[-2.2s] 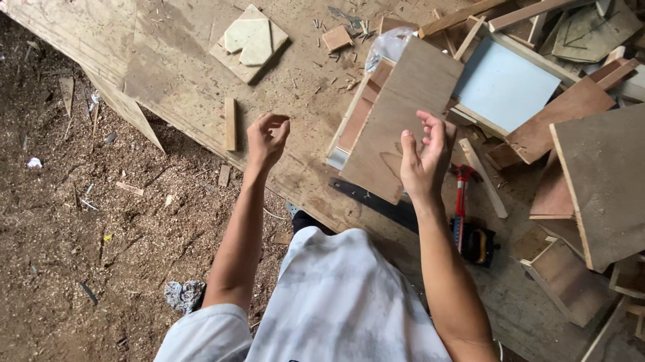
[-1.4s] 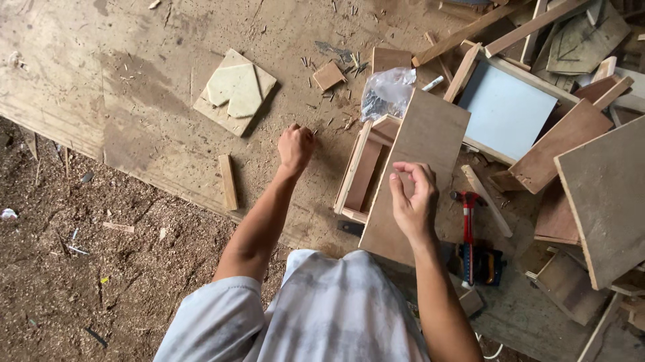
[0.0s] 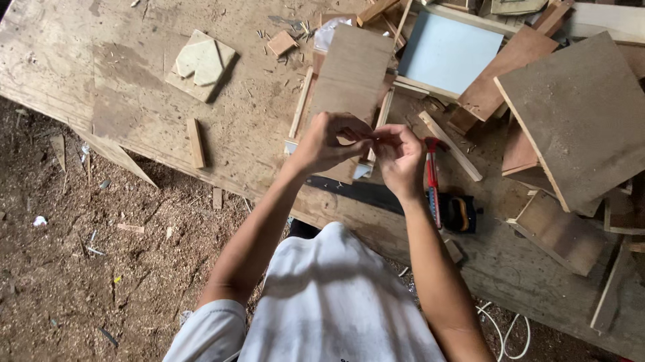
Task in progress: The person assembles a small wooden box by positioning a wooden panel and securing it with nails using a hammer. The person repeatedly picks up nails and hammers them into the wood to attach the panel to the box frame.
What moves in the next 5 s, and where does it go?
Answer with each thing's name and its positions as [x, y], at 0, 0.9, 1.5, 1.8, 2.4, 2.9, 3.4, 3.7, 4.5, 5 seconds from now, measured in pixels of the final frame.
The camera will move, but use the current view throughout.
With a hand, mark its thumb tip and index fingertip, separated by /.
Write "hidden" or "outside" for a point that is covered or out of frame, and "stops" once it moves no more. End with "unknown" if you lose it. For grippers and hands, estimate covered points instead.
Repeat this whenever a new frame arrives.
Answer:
red claw hammer: [431, 177] [426, 169] [424, 157] [415, 155] [410, 167] [405, 171] [404, 171] [405, 171] [402, 174] [390, 178]
small metal nail: [372, 140] [353, 148] [353, 150] [355, 153] [357, 154] [355, 155] [357, 153] [357, 153] stops
left hand: [367, 145]/[369, 134] [352, 154]/[349, 145] [352, 157]/[350, 151] stops
right hand: [370, 140]/[375, 132] [418, 169]/[429, 167] [416, 151]/[418, 145] [408, 154]/[406, 154] [402, 170]/[401, 170] [396, 175]/[396, 173] [397, 176]/[399, 173] [399, 176]/[403, 172] [397, 181]/[400, 170] [391, 189]/[394, 175]

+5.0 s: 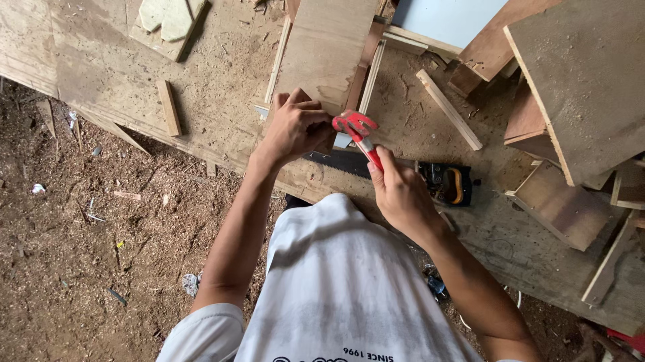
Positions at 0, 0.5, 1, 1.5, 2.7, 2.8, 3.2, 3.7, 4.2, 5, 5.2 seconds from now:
red claw hammer: [370, 153] [376, 151] [375, 148] [373, 154] [383, 151] [382, 148] [378, 152] [384, 150] [368, 159] [370, 159] [386, 157]
left hand: [333, 131]/[332, 124] [334, 131]/[332, 124] [336, 133]/[335, 122] [338, 133]/[332, 125] [326, 151]/[329, 120] [327, 148]/[330, 121] [331, 153]/[329, 117] [322, 169]/[330, 122] stops
right hand: [371, 166]/[375, 149] [375, 163]/[379, 153] [376, 164]/[378, 152] [373, 168]/[378, 154] [380, 164]/[388, 170] [381, 162]/[392, 168] [377, 167]/[386, 169] [383, 166]/[391, 170] [366, 172]/[374, 172] [371, 170]/[375, 174] [386, 171]/[387, 172]

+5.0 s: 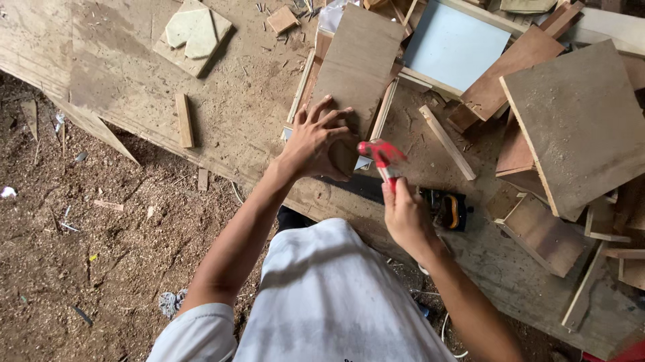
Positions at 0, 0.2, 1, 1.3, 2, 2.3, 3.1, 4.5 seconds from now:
red claw hammer: [387, 176] [406, 175] [396, 170] [385, 173] [442, 182] [412, 176] [393, 172] [392, 146]
left hand: [342, 183]/[351, 134] [340, 184]/[348, 134] [340, 186]/[350, 140] [342, 185]/[352, 139] [341, 185]/[348, 138] [342, 185]/[349, 140] [339, 188]/[348, 137] [293, 102]/[309, 100]
right hand: [388, 185]/[390, 190] [406, 187]/[404, 188] [398, 184]/[397, 192] [385, 182]/[388, 185] [424, 192]/[422, 185] [406, 192]/[408, 190] [393, 180]/[391, 192] [373, 143]/[378, 139]

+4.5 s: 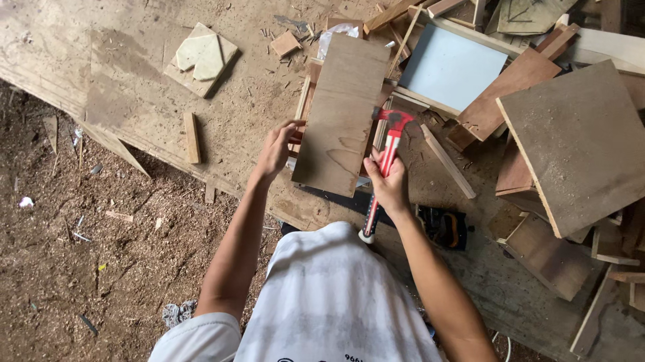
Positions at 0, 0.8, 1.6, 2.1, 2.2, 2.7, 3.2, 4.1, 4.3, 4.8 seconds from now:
red claw hammer: [386, 164] [375, 160] [351, 150] [354, 143] [353, 144] [355, 144] [353, 146] [384, 168] [387, 176] [407, 179]
small metal nail: hidden hidden hidden hidden hidden hidden hidden [349, 155] [352, 166] [333, 139]
left hand: [289, 122]/[305, 119] [301, 143]/[302, 124] [262, 118]/[264, 117] [255, 100]/[255, 100] [260, 98]/[262, 97] [275, 61]/[272, 60] [277, 60]/[277, 66] [343, 149]/[354, 140] [347, 166]/[357, 157] [318, 142]/[325, 133]
right hand: [367, 161]/[372, 157] [357, 164]/[364, 164] [338, 140]/[344, 143] [342, 137]/[348, 141] [341, 138]/[348, 143] [341, 140]/[347, 144] [341, 139]/[346, 145] [355, 166]/[364, 164] [358, 172]/[371, 174] [375, 175]/[391, 174]

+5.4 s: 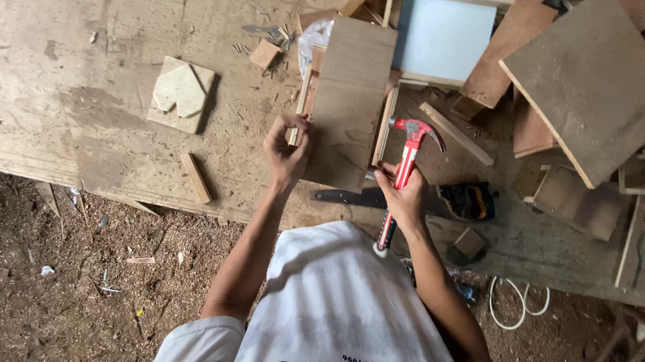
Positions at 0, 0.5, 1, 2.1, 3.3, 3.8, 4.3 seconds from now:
red claw hammer: [404, 173] [402, 177] [404, 178] [383, 158] [413, 187] [396, 186] [390, 195]
small metal nail: [307, 127] [352, 161] [354, 163] [357, 161] [357, 164] [357, 159] [354, 160]
left hand: [305, 130]/[304, 128] [348, 165]/[349, 160] [349, 169]/[351, 162] [348, 174]/[352, 161] [350, 169]/[353, 163] [349, 171]/[353, 162] [344, 171]/[353, 160]
right hand: [379, 172]/[392, 174] [380, 174]/[392, 175] [383, 174]/[392, 177] [358, 163]/[370, 161] [392, 180]/[400, 186] [389, 190]/[395, 204] [384, 201]/[392, 212]

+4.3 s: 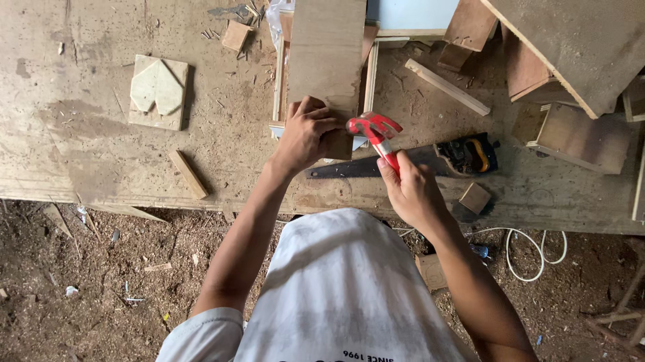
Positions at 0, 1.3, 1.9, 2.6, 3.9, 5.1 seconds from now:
red claw hammer: [387, 154] [391, 152] [381, 155] [378, 155] [390, 161] [402, 175]
left hand: [337, 139]/[345, 125] [342, 170]/[337, 113] [341, 171]/[339, 117] [341, 171]/[339, 121] [341, 175]/[336, 117] [340, 177]/[327, 93]
right hand: [381, 161]/[391, 172] [385, 162]/[393, 174] [380, 167]/[390, 177] [376, 168]/[387, 176] [385, 175]/[389, 168] [390, 182]/[390, 177]

